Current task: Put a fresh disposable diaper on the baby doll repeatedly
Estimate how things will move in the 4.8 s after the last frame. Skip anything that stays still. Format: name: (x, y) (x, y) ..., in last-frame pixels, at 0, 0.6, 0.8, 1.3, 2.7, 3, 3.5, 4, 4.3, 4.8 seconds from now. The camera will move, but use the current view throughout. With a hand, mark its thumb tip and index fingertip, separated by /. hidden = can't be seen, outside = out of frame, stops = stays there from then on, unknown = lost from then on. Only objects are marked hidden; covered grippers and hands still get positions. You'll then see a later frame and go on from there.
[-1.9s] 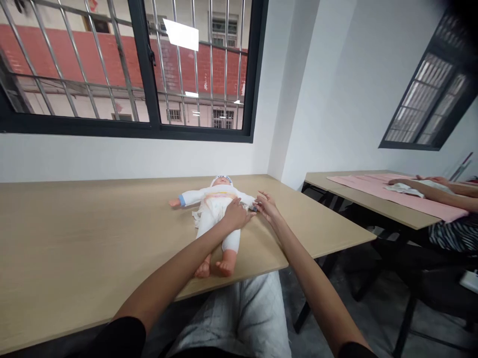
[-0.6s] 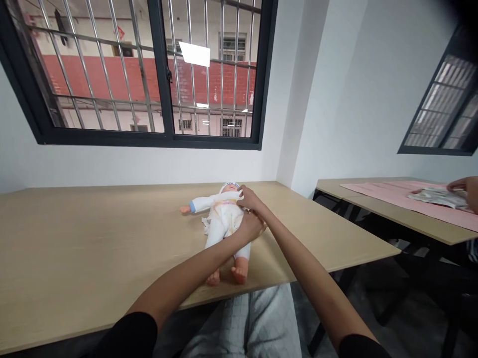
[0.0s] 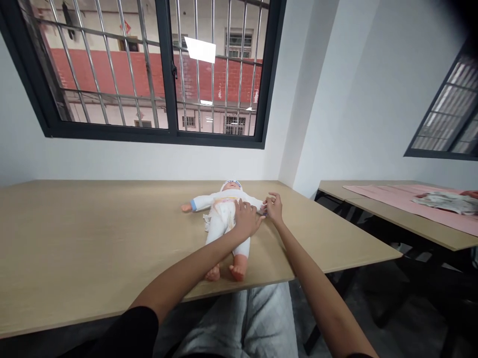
left hand: (264, 216)/(253, 206) (259, 217)/(253, 207) (257, 216)/(255, 205) (226, 196)/(228, 191) (211, 217)/(211, 213) (207, 209)/(202, 212) (203, 207)/(199, 207) (202, 209)/(199, 209) (201, 207)/(200, 206) (204, 201)/(202, 203)
right hand: (268, 198)/(269, 194) (264, 205)/(264, 205) (264, 206)/(264, 205) (262, 206)/(260, 206) (260, 207)/(258, 207) (260, 207)/(259, 208) (262, 198)/(261, 196) (204, 217)/(200, 215) (217, 201)/(216, 197) (212, 202)/(209, 197)

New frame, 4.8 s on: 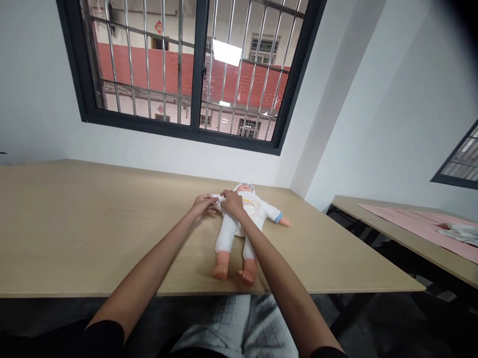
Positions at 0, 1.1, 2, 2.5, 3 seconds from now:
left hand: (219, 199)/(216, 200) (238, 200)/(239, 203) (236, 205)/(238, 200) (211, 201)/(214, 208) (211, 195)/(211, 197)
right hand: (225, 201)/(222, 196) (235, 203)/(234, 200) (244, 203)/(240, 197) (265, 211)/(260, 216) (281, 207)/(277, 209)

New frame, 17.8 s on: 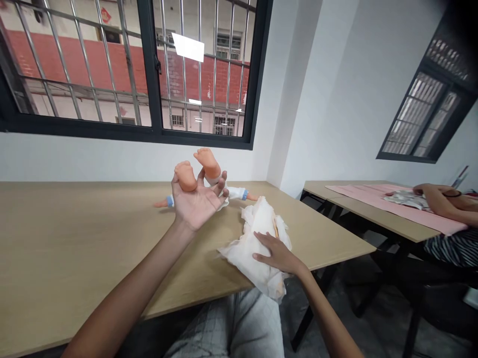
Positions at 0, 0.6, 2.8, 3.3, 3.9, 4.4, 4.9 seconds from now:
baby doll in white outfit: (213, 192) (210, 189) (212, 209) (212, 208) (214, 211) stops
white disposable diaper: (258, 249) (293, 248) hidden hidden (211, 249) stops
left hand: (182, 167)/(208, 162) (173, 164)/(198, 160) (199, 238)/(219, 237) (201, 237)/(223, 235) (187, 282)/(221, 279) (206, 264)/(195, 271) (190, 254)/(197, 228)
right hand: (254, 256)/(254, 232) (285, 258)/(285, 238) unknown

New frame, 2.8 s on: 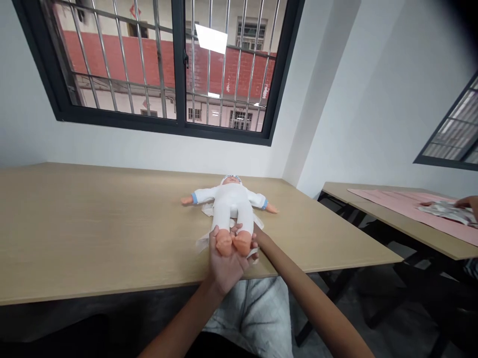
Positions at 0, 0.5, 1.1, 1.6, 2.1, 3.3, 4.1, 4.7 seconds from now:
white disposable diaper: hidden hidden (233, 236) (238, 236) (238, 236) (244, 205) (239, 200) (239, 205)
left hand: (222, 225)/(241, 225) (224, 224)/(245, 224) (211, 261)/(240, 263) (228, 248)/(218, 253) (211, 239)/(217, 216) (232, 204)/(235, 202) (228, 197)/(222, 199) (222, 196)/(224, 196)

